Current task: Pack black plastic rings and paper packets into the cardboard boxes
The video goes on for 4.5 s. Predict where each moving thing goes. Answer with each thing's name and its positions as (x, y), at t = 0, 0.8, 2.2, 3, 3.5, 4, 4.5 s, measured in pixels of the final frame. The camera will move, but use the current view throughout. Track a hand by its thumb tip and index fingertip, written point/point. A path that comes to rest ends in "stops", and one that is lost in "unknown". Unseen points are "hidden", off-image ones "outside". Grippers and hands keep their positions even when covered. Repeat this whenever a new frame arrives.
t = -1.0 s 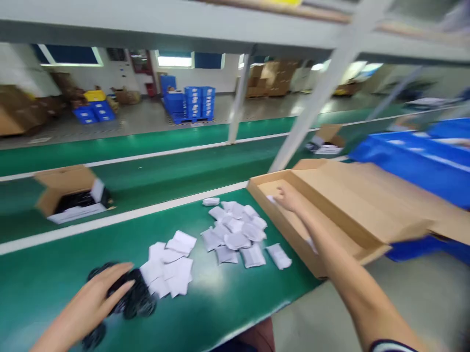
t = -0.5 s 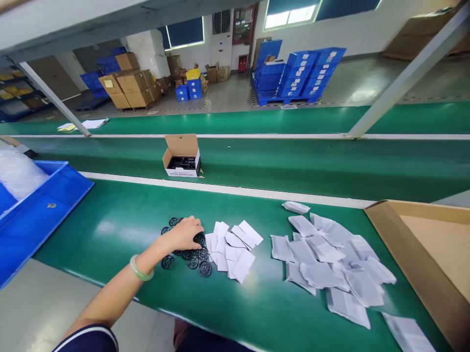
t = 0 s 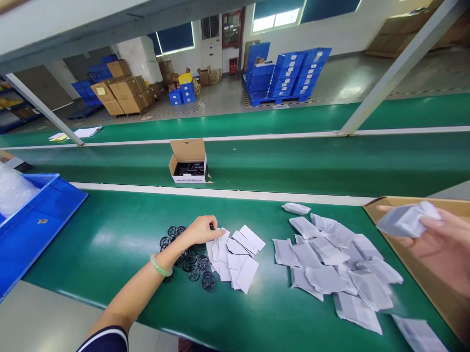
white wrapped pouch: (408, 220) (378, 217) (378, 209) (251, 161) (265, 164) (281, 168) hidden
flat white paper packet: (222, 236) (219, 157) (250, 167) (290, 163) stops
left hand: (222, 233)/(215, 231) (210, 164)/(207, 167) (238, 166)/(245, 168) (207, 199)/(215, 196) (178, 228)/(178, 222) (183, 225)/(182, 225) (186, 222)/(184, 224)
right hand: (413, 209)/(377, 202) (380, 218)/(367, 210) (379, 209)/(368, 207) (250, 163)/(253, 161) (265, 171)/(264, 170) (274, 197)/(266, 192) (262, 243)/(247, 231)

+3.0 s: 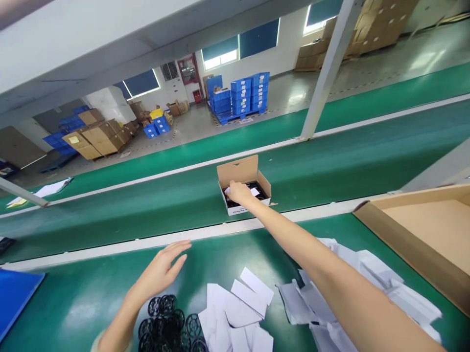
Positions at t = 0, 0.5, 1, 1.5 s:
white wrapped pouch: (228, 192) (241, 194) (258, 197) hidden
black plastic ring: hidden hidden (155, 303) (162, 311)
left hand: (185, 258)/(194, 248) (158, 307)/(159, 294) (163, 300)/(163, 299) (163, 301)/(163, 302)
right hand: (228, 192)/(231, 188) (245, 197)/(244, 195) (260, 231)/(251, 226) (265, 298)/(244, 283)

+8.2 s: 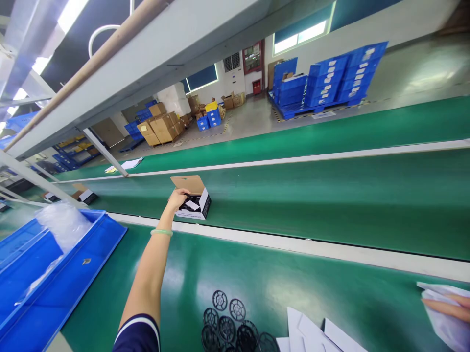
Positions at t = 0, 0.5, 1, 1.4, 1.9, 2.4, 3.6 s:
flat white paper packet: (192, 205) (192, 205) (219, 209) (231, 210) stops
white wrapped pouch: hidden hidden (338, 256) (226, 192) (233, 201) (239, 212) (239, 212)
left hand: (189, 195)/(191, 194) (201, 200)/(211, 198) (216, 208)/(213, 206) (231, 215)/(227, 204) (224, 232)/(225, 219) (212, 301)/(223, 293) (313, 296)/(325, 308)

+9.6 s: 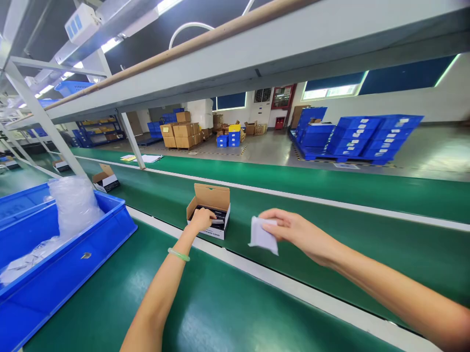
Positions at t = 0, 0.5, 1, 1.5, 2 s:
white wrapped pouch: (264, 235) (214, 211) (222, 224) (235, 222) (235, 222)
left hand: (211, 219)/(218, 219) (193, 220)/(201, 218) (202, 223)/(210, 219) (272, 318)/(283, 308) outside
right hand: (260, 224)/(257, 222) (217, 207)/(215, 205) (228, 222)/(226, 223) (275, 249)/(266, 249) outside

